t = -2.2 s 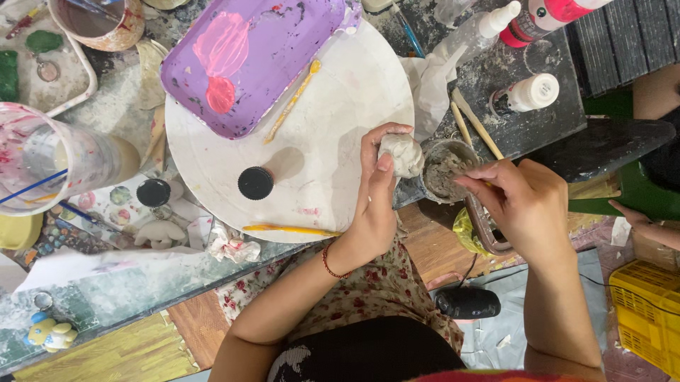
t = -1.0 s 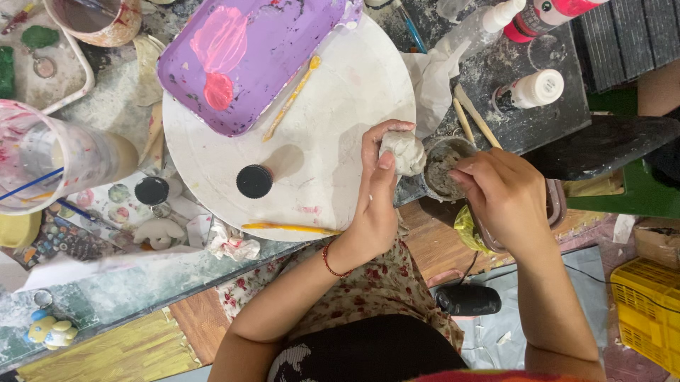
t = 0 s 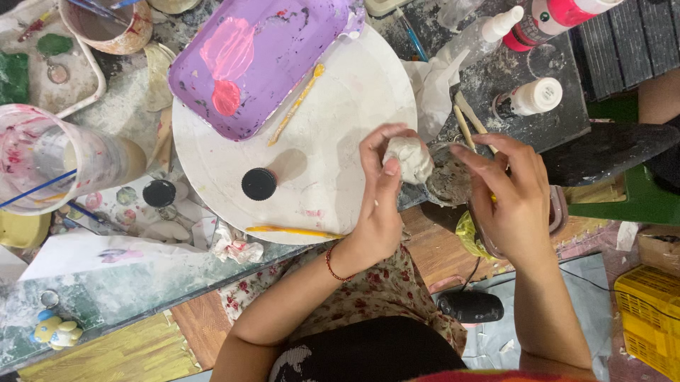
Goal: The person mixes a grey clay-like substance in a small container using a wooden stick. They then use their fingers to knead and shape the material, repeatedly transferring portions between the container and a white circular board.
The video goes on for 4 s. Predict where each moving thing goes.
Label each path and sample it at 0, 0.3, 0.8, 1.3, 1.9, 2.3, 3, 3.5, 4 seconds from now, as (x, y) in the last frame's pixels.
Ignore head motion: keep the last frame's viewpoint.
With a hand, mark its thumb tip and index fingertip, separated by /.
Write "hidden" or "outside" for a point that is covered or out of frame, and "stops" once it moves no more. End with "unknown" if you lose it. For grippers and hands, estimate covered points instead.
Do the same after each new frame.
grey clay lump: (409, 160) (428, 169) (444, 180) (448, 189) (394, 152) (396, 148) (409, 134) (372, 137) (373, 141)
left hand: (390, 160)/(404, 130) (413, 172)/(427, 146) (449, 198)/(443, 161) (457, 205)/(449, 169) (392, 160)/(389, 135) (394, 155)/(392, 127) (420, 147)/(407, 119) (393, 152)/(374, 115) (475, 230)/(488, 188)
right hand: (469, 173)/(463, 157) (444, 193)/(466, 169) (441, 188)/(469, 181) (464, 188)/(462, 186) (472, 183)/(480, 186) (461, 184)/(477, 192) (468, 180)/(469, 172) (472, 179)/(476, 170) (478, 181)/(486, 176)

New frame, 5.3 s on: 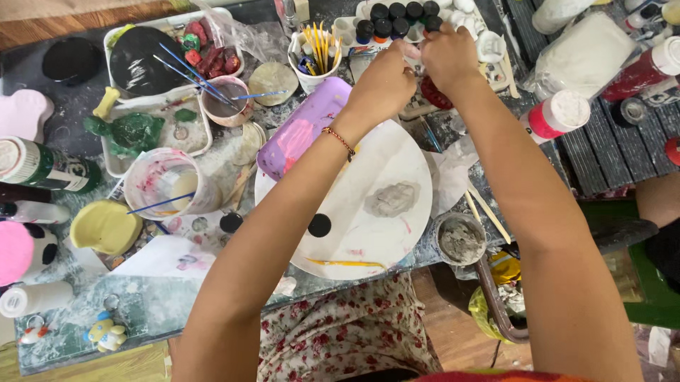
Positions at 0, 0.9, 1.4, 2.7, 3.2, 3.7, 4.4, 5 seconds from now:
left hand: (406, 72)/(411, 54) (482, 233)/(476, 243) (472, 239)/(470, 250) (438, 249)/(443, 259) stops
right hand: (437, 60)/(437, 56) (494, 233)/(490, 228) (478, 240)/(482, 248) (480, 242)/(492, 250) (474, 244)/(490, 250) (477, 241)/(493, 253) (479, 243)/(488, 247) (483, 244)/(488, 244)

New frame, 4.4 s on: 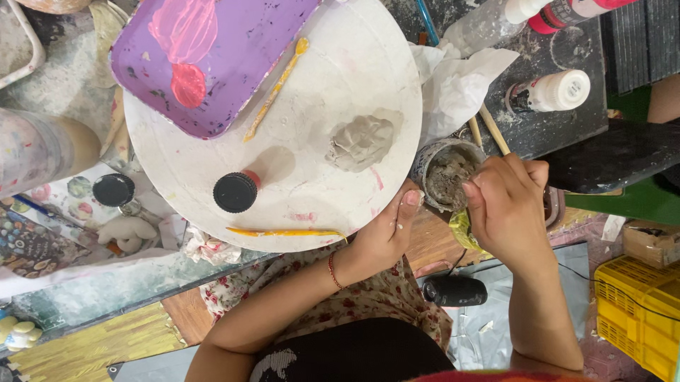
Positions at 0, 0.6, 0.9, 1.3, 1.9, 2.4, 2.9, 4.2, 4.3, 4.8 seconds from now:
right hand: (464, 181)/(475, 187) (469, 183)/(475, 184) (473, 180)/(488, 191) (471, 182)/(489, 199) (482, 185)/(487, 186) (480, 186)/(494, 193) (471, 190)/(494, 197) (468, 181)/(485, 197) (468, 181)/(486, 198) (481, 181)/(489, 188)

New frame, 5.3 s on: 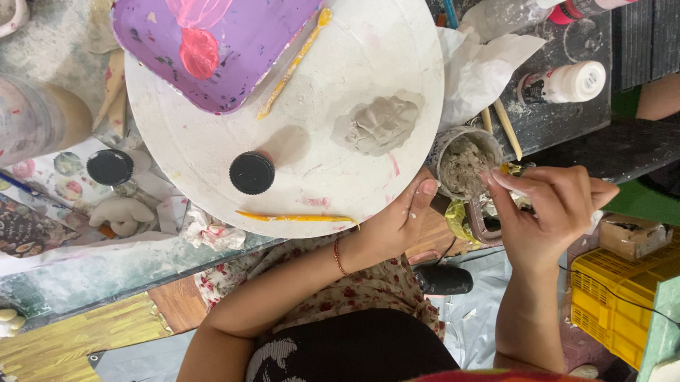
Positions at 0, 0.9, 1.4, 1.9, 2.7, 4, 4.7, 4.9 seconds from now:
left hand: (434, 186)/(432, 193) (454, 221)/(449, 215) (475, 218)/(467, 209) (455, 206)/(450, 200) (423, 201)/(436, 190) (440, 193)/(434, 195) (441, 194)/(438, 192) (442, 195)/(439, 192)
right hand: (480, 179)/(497, 180) (476, 203)/(477, 208) (479, 199)/(479, 210) (489, 178)/(500, 178) (477, 171)/(493, 186) (474, 169)/(497, 187) (484, 171)/(499, 190) (474, 174)/(494, 192)

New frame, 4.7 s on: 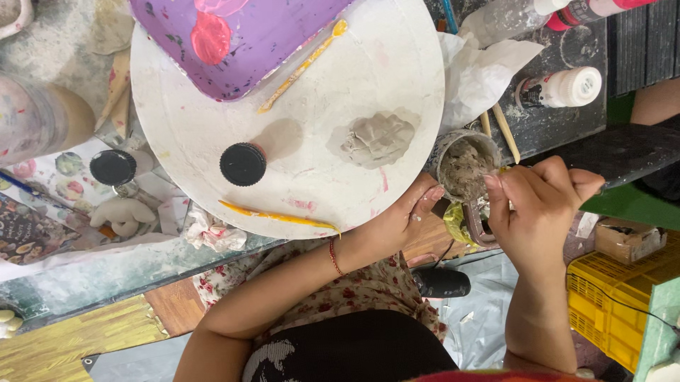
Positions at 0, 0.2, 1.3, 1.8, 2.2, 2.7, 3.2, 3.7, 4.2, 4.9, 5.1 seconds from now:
small white clay piece: hidden hidden hidden (446, 197) (496, 209) (499, 192) (482, 183) hidden hidden hidden hidden
left hand: (441, 196)/(438, 193) (443, 196)/(439, 193) (445, 198)/(440, 195) (452, 210)/(451, 200) (468, 220)/(465, 204) (493, 194)/(487, 187) (463, 196)/(454, 189) (442, 195)/(438, 192) stops
right hand: (485, 173)/(500, 193) (474, 177)/(495, 195) (484, 182)/(493, 178) (482, 188)/(480, 185) (475, 203)/(482, 199) (497, 181)/(492, 190) (475, 176)/(484, 187) (470, 173)/(489, 188) (479, 178)/(489, 192) (487, 172)/(495, 188) (471, 178)/(497, 197)

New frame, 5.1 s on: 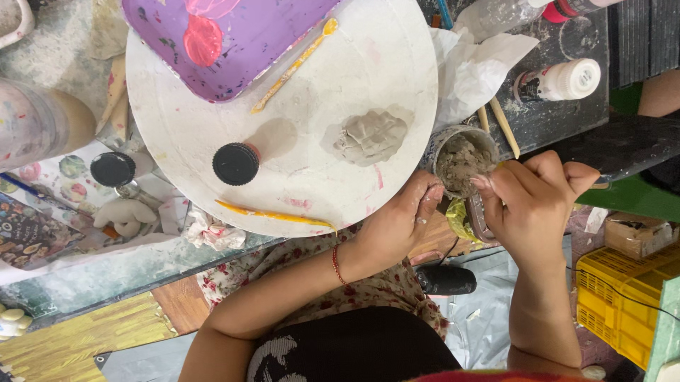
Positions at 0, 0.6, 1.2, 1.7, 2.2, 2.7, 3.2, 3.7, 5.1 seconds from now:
small white clay piece: hidden hidden hidden (499, 199) (497, 185) (492, 181) hidden hidden hidden
left hand: (441, 194)/(436, 189) (443, 199)/(440, 189) (445, 200)/(442, 190) (485, 202)/(476, 200) (437, 201)/(437, 199) (436, 207)/(444, 194) (478, 194)/(469, 181) (492, 190)/(486, 189) (483, 185)/(469, 182)
right hand: (470, 177)/(497, 195) (486, 171)/(481, 160) (479, 173)/(483, 167) (476, 192)/(486, 184) (478, 174)/(487, 181) (473, 174)/(483, 183) (486, 177)/(492, 195) (496, 181)/(494, 192) (490, 158)/(503, 178)

